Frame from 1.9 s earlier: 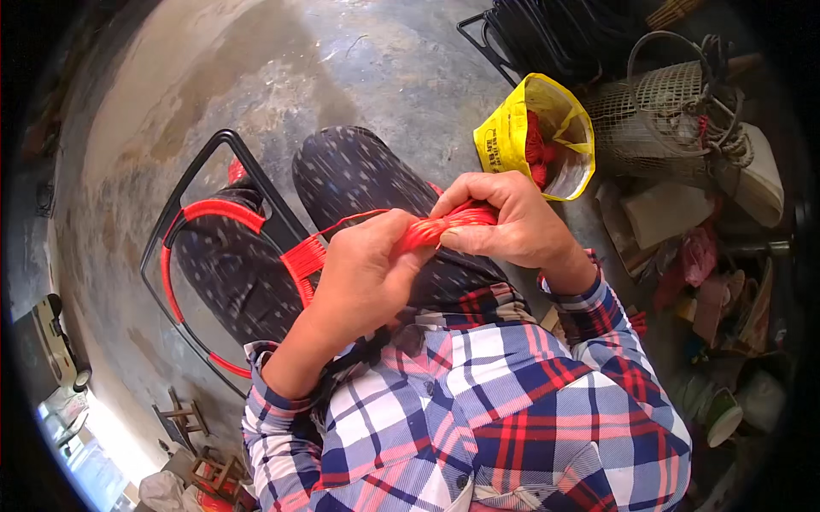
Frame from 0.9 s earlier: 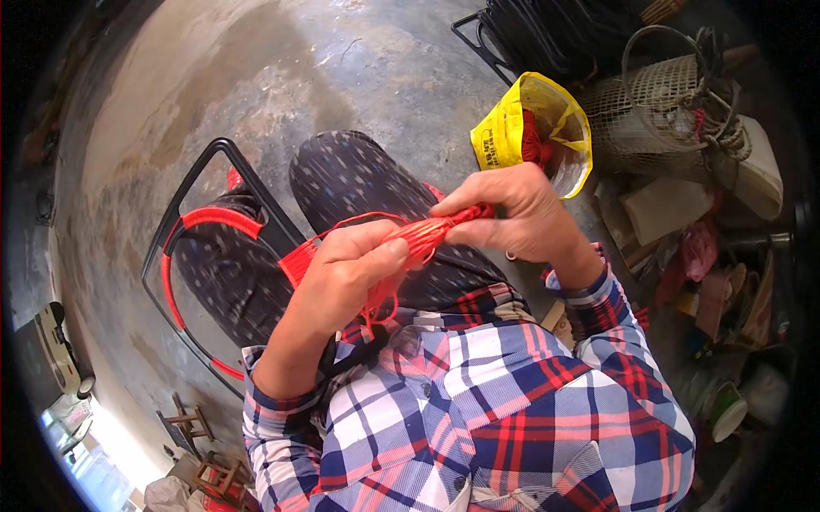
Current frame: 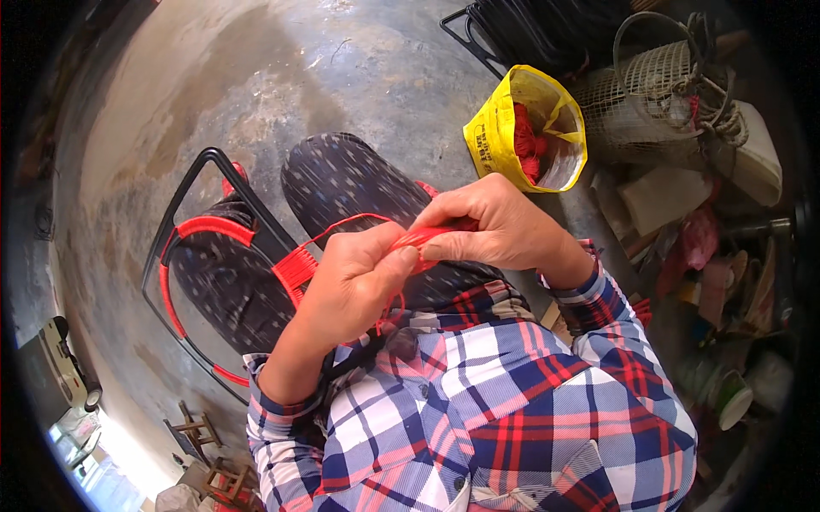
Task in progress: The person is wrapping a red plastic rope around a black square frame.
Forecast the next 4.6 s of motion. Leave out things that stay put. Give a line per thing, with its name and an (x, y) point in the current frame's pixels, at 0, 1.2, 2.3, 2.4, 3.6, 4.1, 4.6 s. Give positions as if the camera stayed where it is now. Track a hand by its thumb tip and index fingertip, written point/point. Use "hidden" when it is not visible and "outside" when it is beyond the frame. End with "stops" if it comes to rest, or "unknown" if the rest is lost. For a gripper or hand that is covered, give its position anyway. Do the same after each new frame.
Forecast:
red plastic rope: (418, 242) (432, 232) (430, 238) (431, 239) (453, 160) (592, 125) (603, 87)
left hand: (409, 251)/(412, 264) (411, 252)/(409, 243) (389, 259)/(398, 242) (388, 260)/(400, 241) (437, 205)/(452, 194) (373, 186)/(379, 181) (442, 233)/(465, 221)
right hand: (429, 254)/(418, 233) (473, 219)/(462, 195) (450, 235)/(440, 227) (448, 237)/(438, 229) (473, 146)/(425, 123) (639, 57)/(627, 52) (631, 56)/(609, 44)

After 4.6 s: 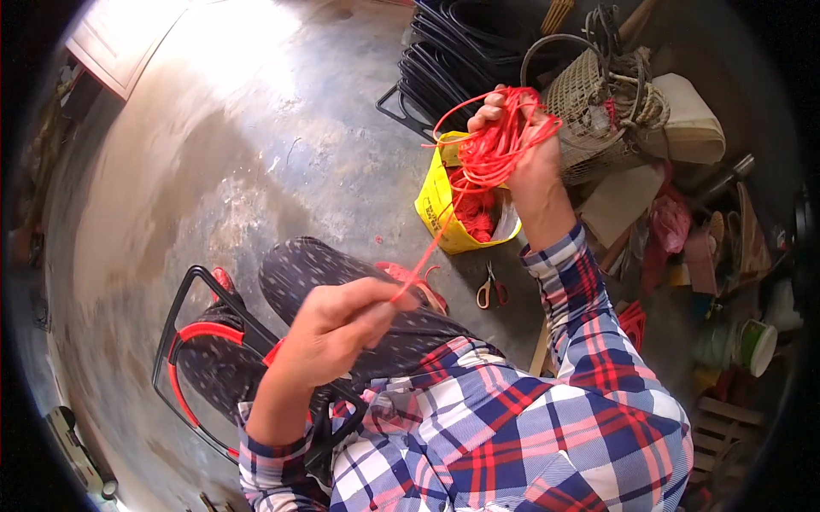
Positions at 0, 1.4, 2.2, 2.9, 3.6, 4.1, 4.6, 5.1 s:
red plastic rope: (497, 145) (333, 265) (350, 294) (338, 304) (385, 350) (403, 367) (360, 355) (293, 301)
left hand: (384, 312)/(403, 298) (269, 280)/(260, 248) (351, 314)/(354, 293) (339, 349)/(387, 328) (401, 392)/(419, 378) (395, 430)/(439, 421) (327, 414)/(386, 409) (299, 347)/(345, 325)
right hand: (529, 95)/(505, 94) (395, 265)/(392, 284) (390, 302)/(394, 310) (363, 324)/(369, 321) (386, 289)/(392, 292) (381, 279)/(395, 291) (363, 319)/(379, 326) (369, 359)/(382, 356)

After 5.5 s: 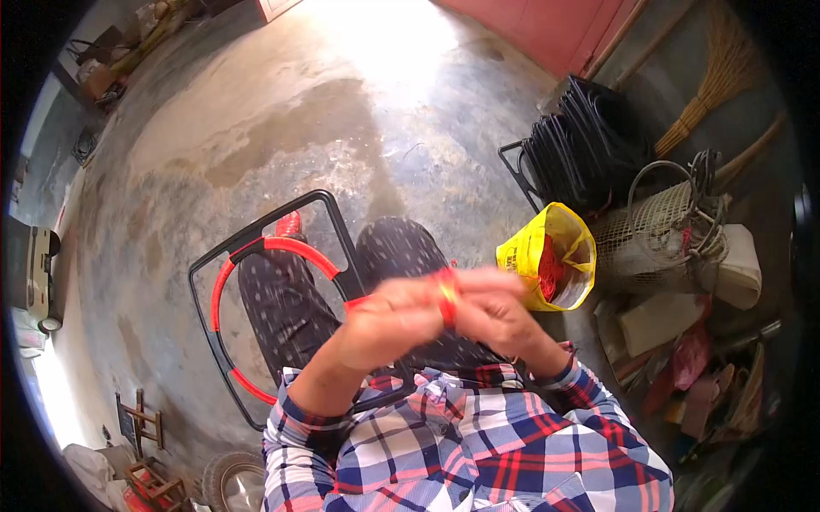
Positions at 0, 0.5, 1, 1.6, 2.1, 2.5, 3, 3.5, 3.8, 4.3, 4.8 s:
red plastic rope: (447, 297) (412, 257) (418, 264) (477, 364) (448, 290) (438, 286) (421, 234) (425, 262) (416, 226) (425, 251) (465, 332)
left hand: (439, 322)/(485, 328) (428, 289)/(462, 278) (432, 297)/(448, 286) (463, 402)/(499, 409) (443, 317)/(492, 326) (427, 313)/(483, 319) (434, 264)/(464, 247) (434, 293)/(451, 278) (431, 257)/(464, 240) (439, 281)/(455, 267) (460, 360)/(476, 360)
right hand: (458, 316)/(462, 328) (453, 342)/(458, 349) (465, 322)/(473, 333) (499, 284)/(499, 300) (468, 309)/(471, 320) (460, 310)/(466, 324) (457, 323)/(466, 336) (480, 290)/(484, 309) (459, 310)/(463, 323) (466, 304)/(473, 319) (483, 286)/(486, 301)

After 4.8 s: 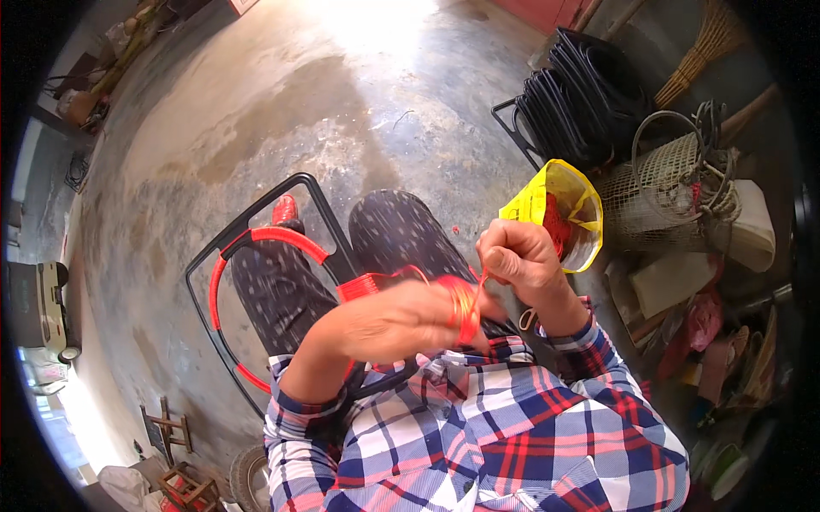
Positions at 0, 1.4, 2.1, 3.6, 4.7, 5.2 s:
red plastic rope: (463, 308) (396, 217) (372, 241) (446, 313) (381, 229) (410, 235)
left hand: (457, 340)/(476, 339) (415, 249)/(415, 222) (385, 288)/(443, 274) (442, 352)/(461, 347) (418, 272)/(439, 252) (433, 272)/(435, 251)
right hand: (478, 257)/(484, 273) (450, 298)/(453, 301) (435, 301)/(440, 311) (462, 270)/(467, 281) (442, 314)/(450, 315) (454, 310)/(461, 314)

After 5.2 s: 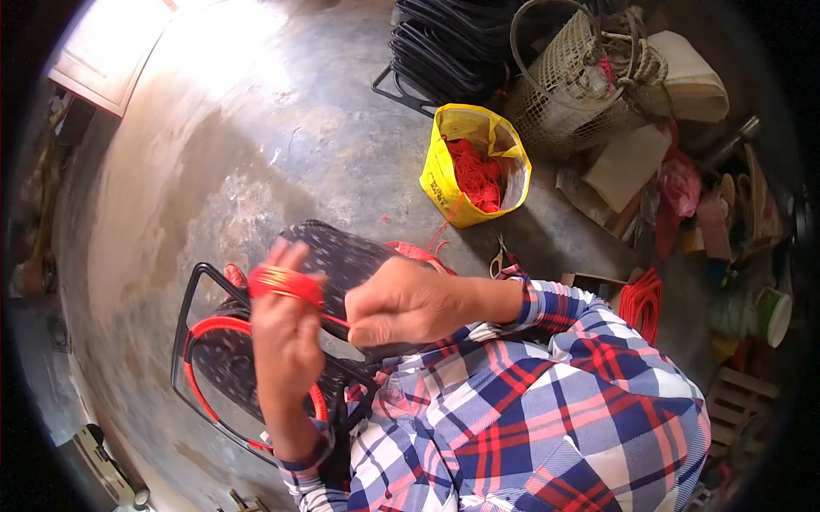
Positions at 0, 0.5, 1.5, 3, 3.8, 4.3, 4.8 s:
red plastic rope: (286, 285) (330, 312) (316, 364) (354, 340) (278, 283) (325, 307) (352, 337)
left hand: (324, 308)/(326, 281) (348, 342)/(364, 322) (313, 426)/(373, 403) (335, 367)/(364, 339) (315, 316)/(324, 289) (343, 340)/(357, 320) (347, 373)/(377, 347)
right hand: (355, 339)/(375, 332) (353, 315)/(376, 312) (352, 313)/(370, 314) (348, 317)/(370, 314) (351, 342)/(369, 333) (345, 311)/(366, 309) (348, 298)/(367, 301)

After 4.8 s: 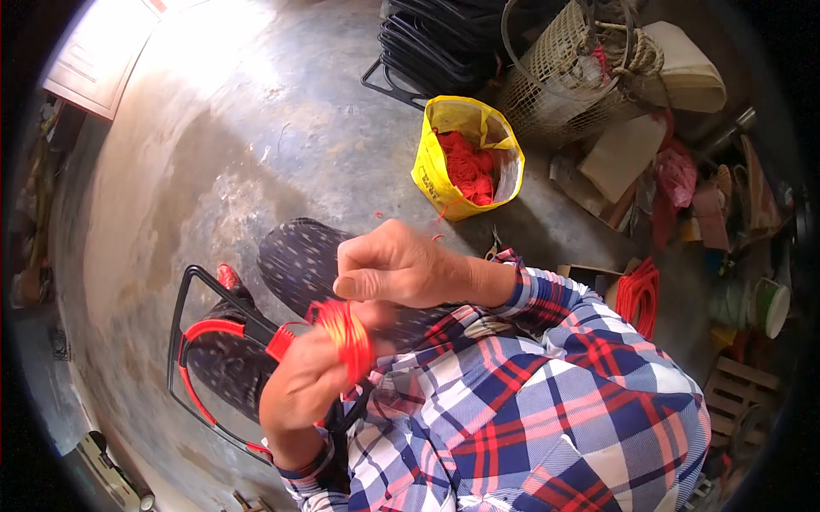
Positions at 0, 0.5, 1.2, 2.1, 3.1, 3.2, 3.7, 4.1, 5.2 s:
red plastic rope: (345, 338) (340, 368) (298, 296) (331, 311) (350, 359) (258, 340) (263, 291) (245, 332) (328, 358)
left hand: (340, 374)/(369, 347) (329, 403)/(376, 368) (328, 325)/(336, 299) (355, 346)/(367, 322) (336, 392)/(379, 367) (287, 366)/(327, 326) (282, 308)/(300, 271) (248, 368)/(290, 335) (309, 381)/(357, 379)
right hand: (338, 298)/(358, 301) (338, 297)/(362, 301) (338, 319)/(360, 316) (340, 307)/(366, 307) (343, 296)/(366, 302) (342, 321)/(366, 322) (344, 348)/(364, 342) (343, 331)/(364, 329) (329, 286)/(348, 292)

